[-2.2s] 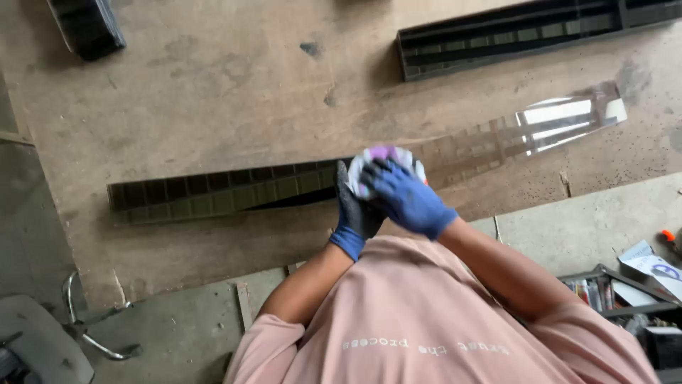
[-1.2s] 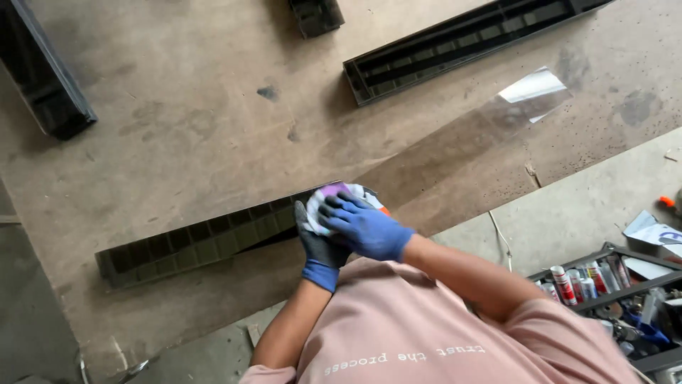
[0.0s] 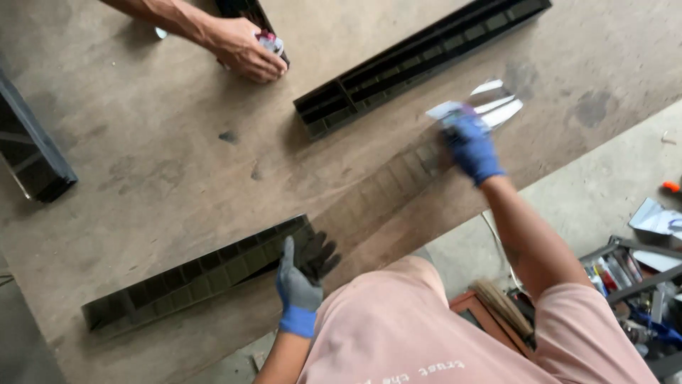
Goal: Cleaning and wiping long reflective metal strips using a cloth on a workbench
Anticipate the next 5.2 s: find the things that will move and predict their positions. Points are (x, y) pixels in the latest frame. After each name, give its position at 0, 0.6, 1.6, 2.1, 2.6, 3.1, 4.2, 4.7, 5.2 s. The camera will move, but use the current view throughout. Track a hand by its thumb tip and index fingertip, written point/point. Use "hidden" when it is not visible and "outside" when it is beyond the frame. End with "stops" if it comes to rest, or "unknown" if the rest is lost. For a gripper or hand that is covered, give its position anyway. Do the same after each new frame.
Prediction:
white and purple cloth: (456, 123) (512, 89) (465, 101) (467, 115) (500, 99) (483, 102) (347, 226) (376, 212) (368, 208)
long tinted glass strip: (405, 178) (410, 175) (404, 173) (403, 175) (399, 173) (401, 172) (389, 181) (411, 167) (410, 159)
left hand: (290, 239)/(307, 232) (285, 244)/(304, 235) (288, 247)/(308, 239) (285, 241)/(306, 234) (278, 241)/(300, 234) (283, 242)/(305, 232) (266, 222)/(291, 215) (286, 282)/(256, 242) (335, 250)/(332, 222)
right hand: (442, 127)/(445, 129) (499, 85)/(501, 89) (454, 106)/(447, 102) (457, 124)/(458, 110) (485, 91)/(485, 100) (463, 97)/(465, 100) (340, 245)/(322, 227) (371, 227)/(359, 207) (367, 211)/(348, 205)

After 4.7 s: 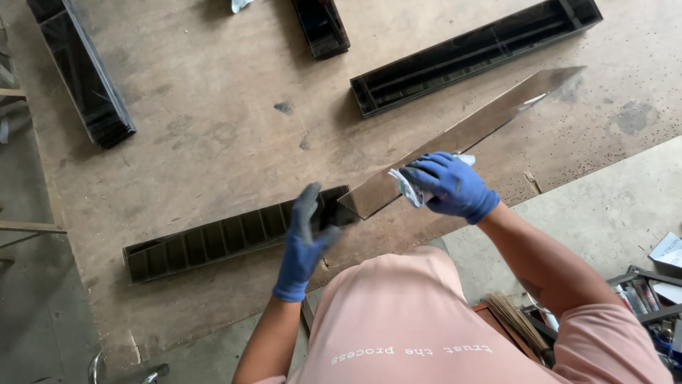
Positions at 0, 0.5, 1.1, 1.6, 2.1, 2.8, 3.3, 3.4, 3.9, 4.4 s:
white and purple cloth: (424, 180) (416, 174) (386, 191) (511, 87) (380, 197) (351, 203) (435, 147) (387, 184) (521, 102) (513, 94)
long tinted glass strip: (464, 139) (468, 127) (459, 127) (449, 140) (436, 151) (429, 160) (435, 155) (435, 155) (443, 165) (435, 165)
left hand: (339, 228)/(316, 187) (387, 206)/(387, 178) (379, 206)/(379, 198) (367, 215)/(377, 208) (319, 185)/(348, 186) (312, 217)/(353, 211) (319, 195)/(350, 197) (320, 194)/(354, 202) (324, 209)/(362, 210) (317, 213)/(360, 217)
right hand: (417, 195)/(408, 174) (415, 179)/(398, 170) (375, 219)/(368, 190) (486, 103)/(498, 85) (359, 229)/(350, 200) (327, 264)/(317, 227) (415, 161)/(412, 141) (377, 221)/(361, 189) (504, 98)/(512, 81) (492, 87)/(502, 67)

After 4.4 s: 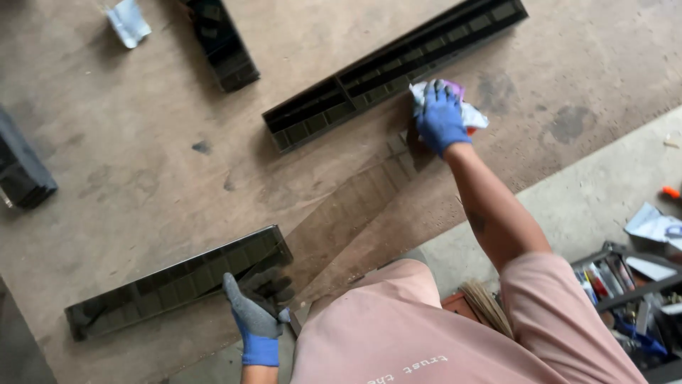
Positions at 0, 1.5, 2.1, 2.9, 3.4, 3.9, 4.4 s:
white and purple cloth: (448, 105) (398, 152) (499, 133) (494, 123) stops
long tinted glass strip: (357, 205) (337, 210) (356, 199) (387, 96) (405, 51) (397, 59) (403, 48)
left hand: (228, 278)/(279, 272) (224, 262)/(266, 262) (219, 268)/(264, 267) (217, 159)/(252, 159) (266, 95)/(271, 108) (264, 97)/(266, 122) (325, 135)/(319, 88)
right hand: (419, 105)/(428, 81) (370, 170)/(369, 146) (470, 91)/(497, 65) outside outside outside (467, 58)/outside

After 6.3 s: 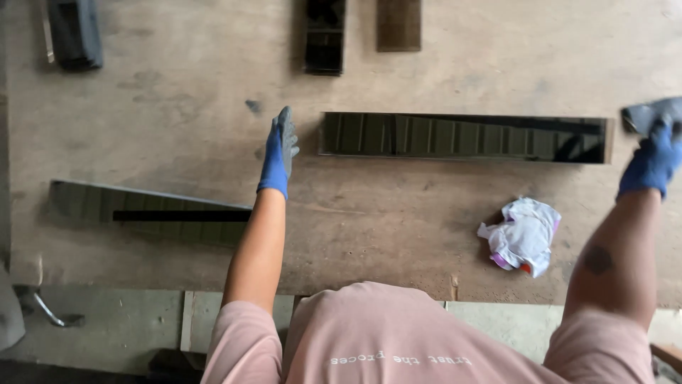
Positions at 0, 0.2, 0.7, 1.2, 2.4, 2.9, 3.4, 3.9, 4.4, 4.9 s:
white and purple cloth: (522, 236) (522, 236) (522, 236) (522, 236) (522, 236) (522, 236) (522, 236) (522, 236) (549, 276) (396, 270)
long tinted glass strip: (165, 211) (165, 211) (165, 211) (167, 212) (137, 235) (246, 256) (353, 271) (353, 281) (350, 269) (379, 273)
left hand: (276, 115)/(286, 107) (224, 147)/(231, 138) (49, 192)/(42, 191) (68, 185)/(61, 188) outside (45, 247)/(116, 232) (177, 320)/(227, 281) (196, 381)/(230, 315) (231, 323)/(266, 272) (252, 254)/(289, 247)
right hand: (664, 111)/(661, 106) (613, 172)/(618, 172) (278, 234)/(308, 220) (256, 226)/(287, 224) (221, 277)/(222, 251) (424, 273)/(414, 240) (507, 236)/(493, 222) (523, 214)/(547, 192) (554, 278)/(556, 272) (362, 273)/(376, 247)

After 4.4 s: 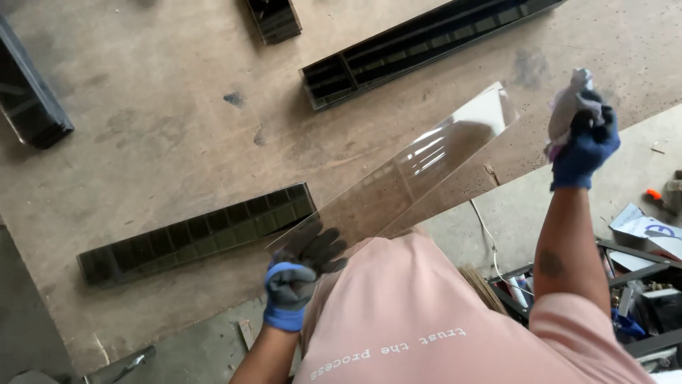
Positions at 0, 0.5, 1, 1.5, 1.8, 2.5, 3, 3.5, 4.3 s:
white and purple cloth: (573, 112) (433, 175) (399, 181) (351, 187) (311, 220) (413, 162) (433, 153) (455, 140) (491, 129)
long tinted glass strip: (394, 181) (419, 176) (414, 169) (409, 171) (388, 175) (390, 170) (413, 164) (415, 154) (415, 160)
left hand: (311, 278)/(319, 222) (298, 211)/(328, 195) (273, 200)/(326, 192) (266, 204)/(301, 183) (253, 205)/(289, 182) (264, 200)/(306, 177) (282, 180)/(312, 166) (286, 185)/(298, 171) (299, 188)/(308, 176)
right hand: (579, 111)/(578, 103) (404, 193)/(406, 164) (374, 200)/(371, 173) (322, 212)/(323, 200) (298, 261)/(280, 230) (394, 177)/(390, 171) (411, 161)/(408, 143) (441, 136)/(440, 134) (480, 119)/(474, 121)

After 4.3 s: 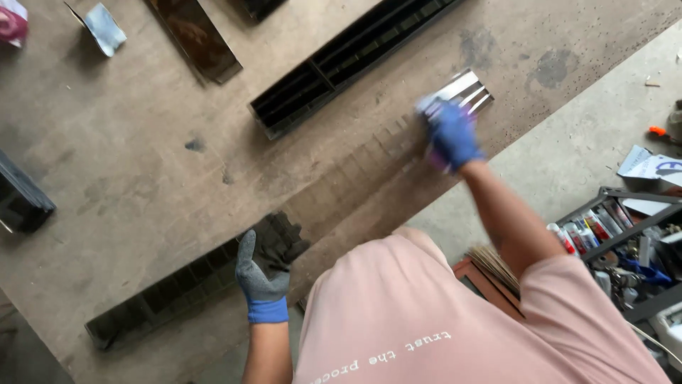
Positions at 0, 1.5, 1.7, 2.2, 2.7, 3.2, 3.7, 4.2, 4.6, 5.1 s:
white and purple cloth: (443, 123) (391, 172) (370, 179) (335, 213) (404, 182) (517, 65) (570, 13) (448, 97) (343, 181) (289, 234)
long tinted glass strip: (368, 174) (408, 149) (393, 159) (387, 169) (432, 148) (411, 155) (406, 144) (397, 154) (392, 149) (377, 152)
left hand: (252, 233)/(261, 217) (281, 264)/(256, 234) (304, 249)/(305, 225) (305, 242)/(307, 241) (329, 242)/(327, 236) (313, 254)/(305, 247) (309, 238)/(316, 228) (272, 223)/(315, 225) (264, 228)/(309, 227) (246, 234)/(290, 220)
right hand: (429, 116)/(426, 117) (398, 188)/(383, 168) (379, 194)/(369, 181) (321, 229)/(319, 203) (381, 184)/(386, 165) (498, 69)/(502, 57) (556, 7)/outside (430, 126)/(432, 99) (330, 208)/(318, 178) (279, 287)/(257, 247)

